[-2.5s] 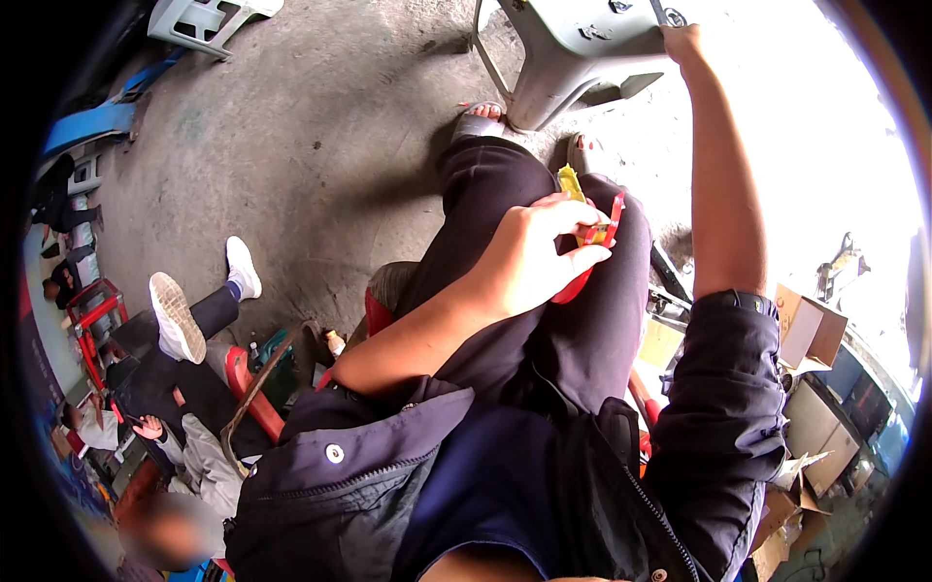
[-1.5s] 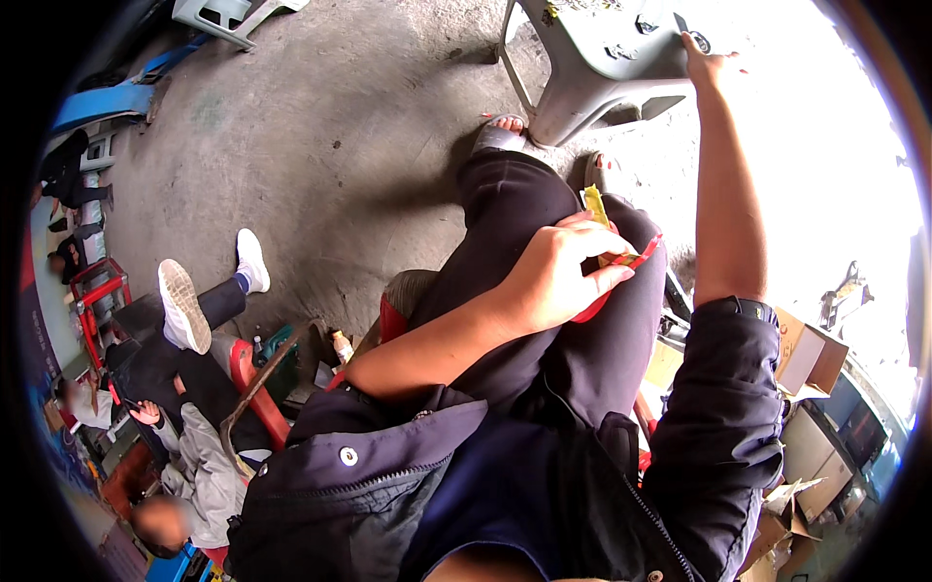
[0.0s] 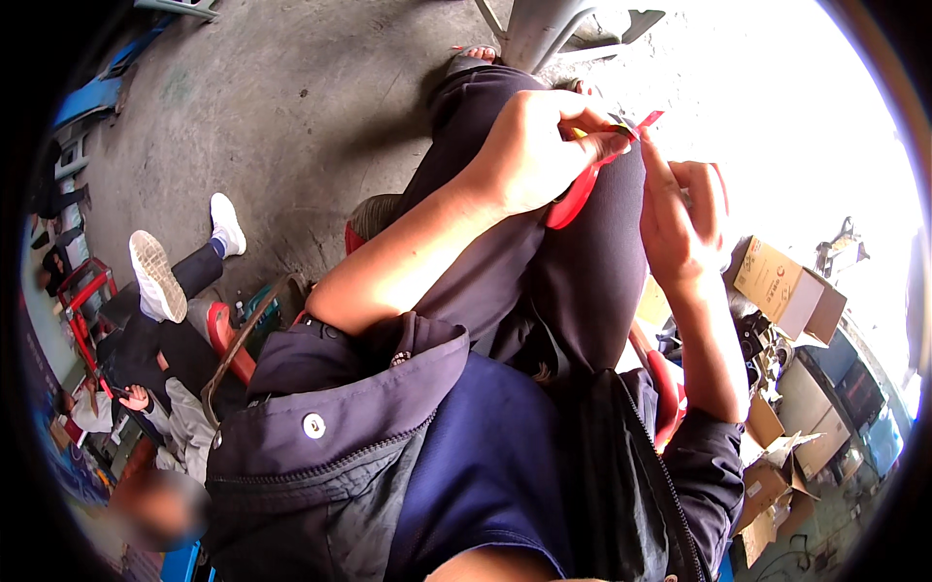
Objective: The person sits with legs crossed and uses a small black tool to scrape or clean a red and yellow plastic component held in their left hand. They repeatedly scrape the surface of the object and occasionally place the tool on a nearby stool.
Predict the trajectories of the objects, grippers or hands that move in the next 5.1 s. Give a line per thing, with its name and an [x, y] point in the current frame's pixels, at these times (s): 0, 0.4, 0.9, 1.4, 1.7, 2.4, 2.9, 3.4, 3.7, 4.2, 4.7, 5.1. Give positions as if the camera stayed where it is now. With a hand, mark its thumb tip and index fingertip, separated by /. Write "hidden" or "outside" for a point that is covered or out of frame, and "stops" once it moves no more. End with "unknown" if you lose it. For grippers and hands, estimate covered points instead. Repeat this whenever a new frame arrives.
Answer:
small black utility blade: [629, 125] [695, 178] [649, 119] [681, 146] [632, 172] [605, 169] [650, 147] [681, 132] [697, 136] [774, 116] [853, 320] [818, 412]
red and yellow plastic component: [615, 128] [614, 126] [613, 127] [584, 128] [598, 139] [602, 148] [592, 113] [613, 88] outside [685, 47] [776, 212] [775, 306]
left hand: [615, 144]/[616, 138] [613, 138]/[618, 136] [614, 145]/[613, 137] [600, 114]/[604, 106] [620, 116]/[621, 111] [623, 128]/[627, 119] [612, 90]/[610, 83] [641, 73]/[639, 57] outside outside [734, 149]/[767, 153] [762, 249]/[798, 248]
right hand: [662, 180]/[647, 137] [700, 202]/[700, 184] [661, 119]/[653, 116] [694, 163]/[695, 146] [670, 190]/[662, 173] [653, 188]/[646, 171] [723, 172]/[719, 157] [682, 139]/[680, 124] [701, 140]/[698, 127] [751, 125]/[774, 116] [827, 263]/[868, 285] [799, 334]/[831, 374]

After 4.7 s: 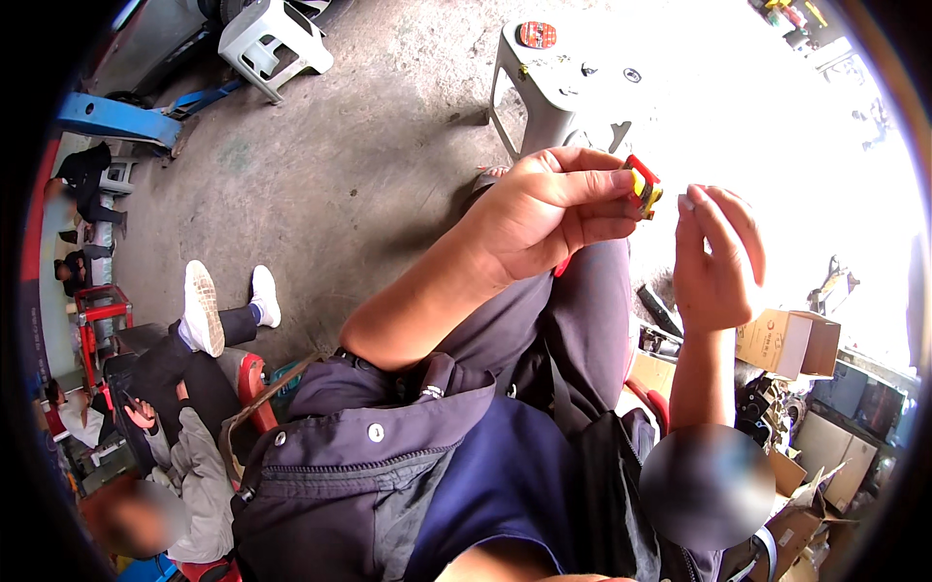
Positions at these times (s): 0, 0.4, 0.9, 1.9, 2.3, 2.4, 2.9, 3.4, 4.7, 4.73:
small black utility blade: [686, 202] [678, 230] [679, 244] [664, 251] [664, 255] [659, 267] [663, 247] [651, 277] [705, 250] [706, 257]
red and yellow plastic component: [642, 189] [650, 219] [658, 223] [644, 235] [640, 237] [641, 233] [638, 236] [632, 244] [625, 252] [626, 255]
left hand: [611, 170]/[632, 169] [626, 194]/[651, 194] [634, 206]/[653, 203] [627, 216]/[638, 207] [621, 225]/[629, 209] [625, 218]/[634, 208] [623, 228]/[629, 214] [619, 243]/[619, 223] [614, 251]/[610, 236] [615, 251]/[609, 237]
right hand: [687, 204]/[698, 191] [680, 236]/[686, 225] [681, 243]/[688, 237] [676, 244]/[684, 231] [662, 257]/[676, 245] [660, 260]/[672, 249] [674, 245]/[678, 233] [654, 263]/[665, 248] [689, 255]/[692, 246] [691, 258]/[694, 249]

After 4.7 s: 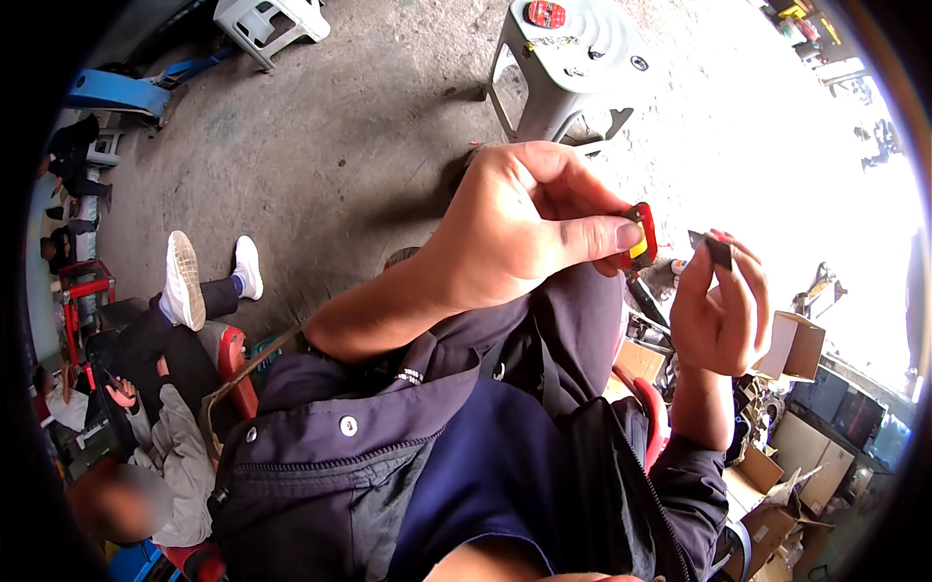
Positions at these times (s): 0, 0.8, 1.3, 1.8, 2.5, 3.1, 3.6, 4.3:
small black utility blade: [711, 249] [673, 240] [680, 176] [652, 77] [631, 76] [620, 67] stops
red and yellow plastic component: [639, 239] [642, 256] [631, 248] [560, 124] [559, 118] [563, 121] [555, 117] [646, 187]
left hand: [628, 233]/[622, 219] [631, 253]/[624, 236] [621, 237]/[622, 220] [547, 111]/[553, 104] [551, 108]/[553, 106] [553, 112]/[554, 111] [546, 107]/[548, 105] [653, 154]/[655, 156]
right hand: [699, 248]/[705, 240] [677, 243]/[682, 234] [679, 192]/[691, 181] [651, 79]/[671, 67] [636, 74]/[642, 63] [633, 55]/[651, 41] [669, 84]/[683, 87] [703, 180]/[686, 155]

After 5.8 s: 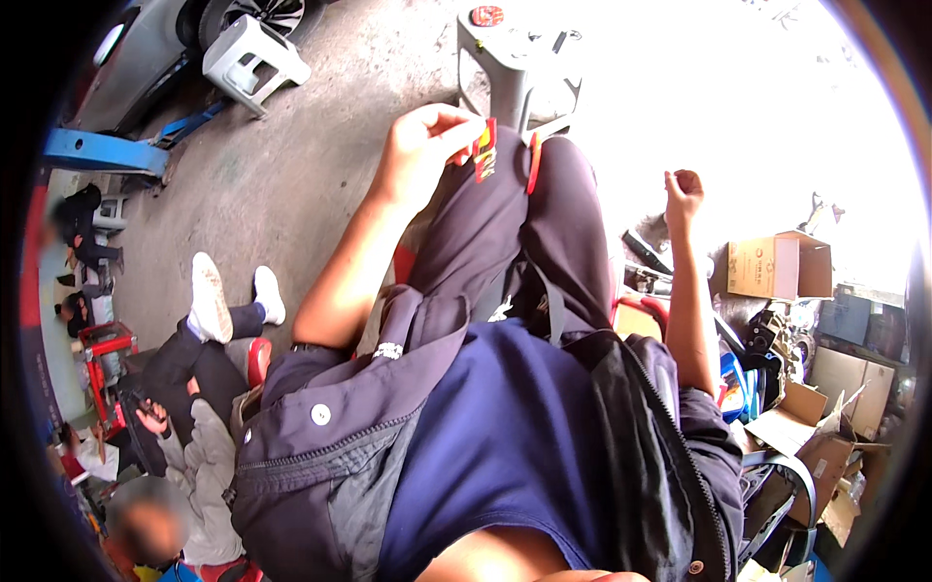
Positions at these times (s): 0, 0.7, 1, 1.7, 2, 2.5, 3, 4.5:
red and yellow plastic component: [485, 148] [470, 152] [457, 146] [505, 123] [522, 127] [511, 103] [520, 134] [516, 139]
left hand: [474, 126]/[479, 125] [458, 133]/[461, 131] [444, 130]/[447, 127] [496, 115]/[499, 109] [517, 101]/[519, 96] [492, 70]/[497, 71] [509, 78]/[509, 72] [511, 119]/[521, 120]
right hand: [667, 169]/[672, 168] [680, 174]/[683, 170] [693, 176]/[680, 169] [595, 133]/[574, 137] [606, 92]/[605, 73] [645, 126]/[649, 92] [530, 84]/[529, 100] [544, 129]/[545, 130]

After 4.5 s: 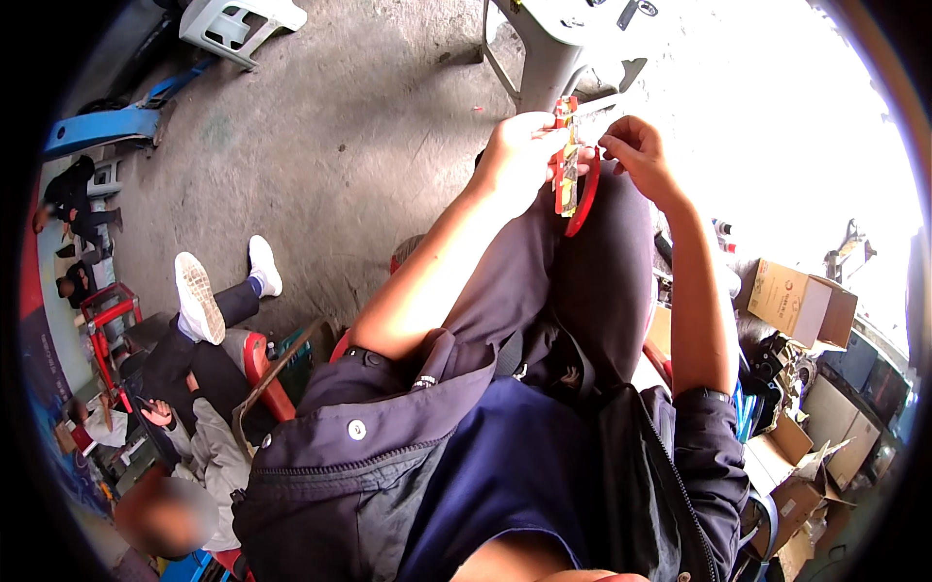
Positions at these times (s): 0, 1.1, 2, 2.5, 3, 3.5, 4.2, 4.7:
red and yellow plastic component: [566, 157] [581, 158] [594, 188] [593, 140] [617, 155] [620, 149] [566, 155] [583, 132]
left hand: [563, 129]/[577, 129] [579, 130]/[592, 124] [590, 165]/[602, 158] [587, 135]/[587, 122] [615, 146]/[614, 133] [619, 135]/[611, 95] [591, 141]/[595, 112] [582, 130]/[585, 98]
right hand: [603, 139]/[602, 137] [624, 154]/[630, 142] [646, 156]/[651, 139] [634, 183]/[634, 155] [646, 147]/[650, 122] [647, 152]/[650, 130] stops

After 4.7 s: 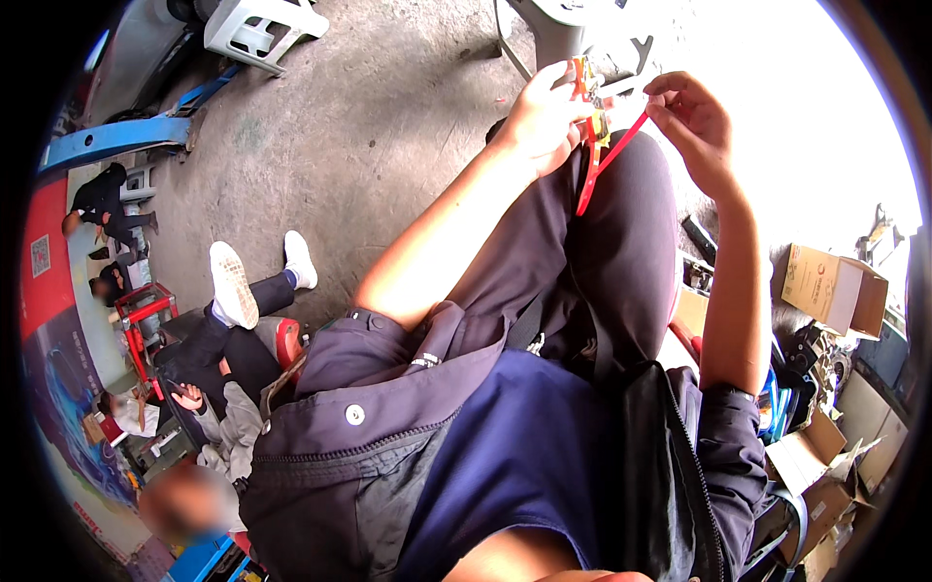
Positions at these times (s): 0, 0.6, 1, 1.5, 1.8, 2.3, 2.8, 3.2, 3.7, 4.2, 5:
small black utility blade: outside outside outside outside outside outside outside outside outside outside [623, 103]
red and yellow plastic component: [588, 102] [608, 88] [621, 77] [627, 77] [631, 78] [634, 81] [630, 77] [606, 71] [592, 72] [576, 68] [610, 89]
left hand: [586, 99]/[586, 71] [602, 94]/[597, 78] [609, 93]/[603, 68] [614, 93]/[610, 71] [615, 95]/[616, 74] [628, 102]/[624, 79] [630, 102]/[624, 79] [611, 96]/[615, 93] [595, 99]/[603, 100] [583, 88]/[591, 86] [595, 102]/[599, 100]
right hand: [651, 107]/[647, 95] [647, 106]/[644, 86] [644, 105]/[644, 79] [644, 106]/[644, 74] [649, 103]/[648, 75] [650, 104]/[649, 76] [641, 93]/[653, 54] [689, 42]/[700, 33] [646, 6]/outside [636, 5]/[640, 17] [670, 146]/[653, 119]

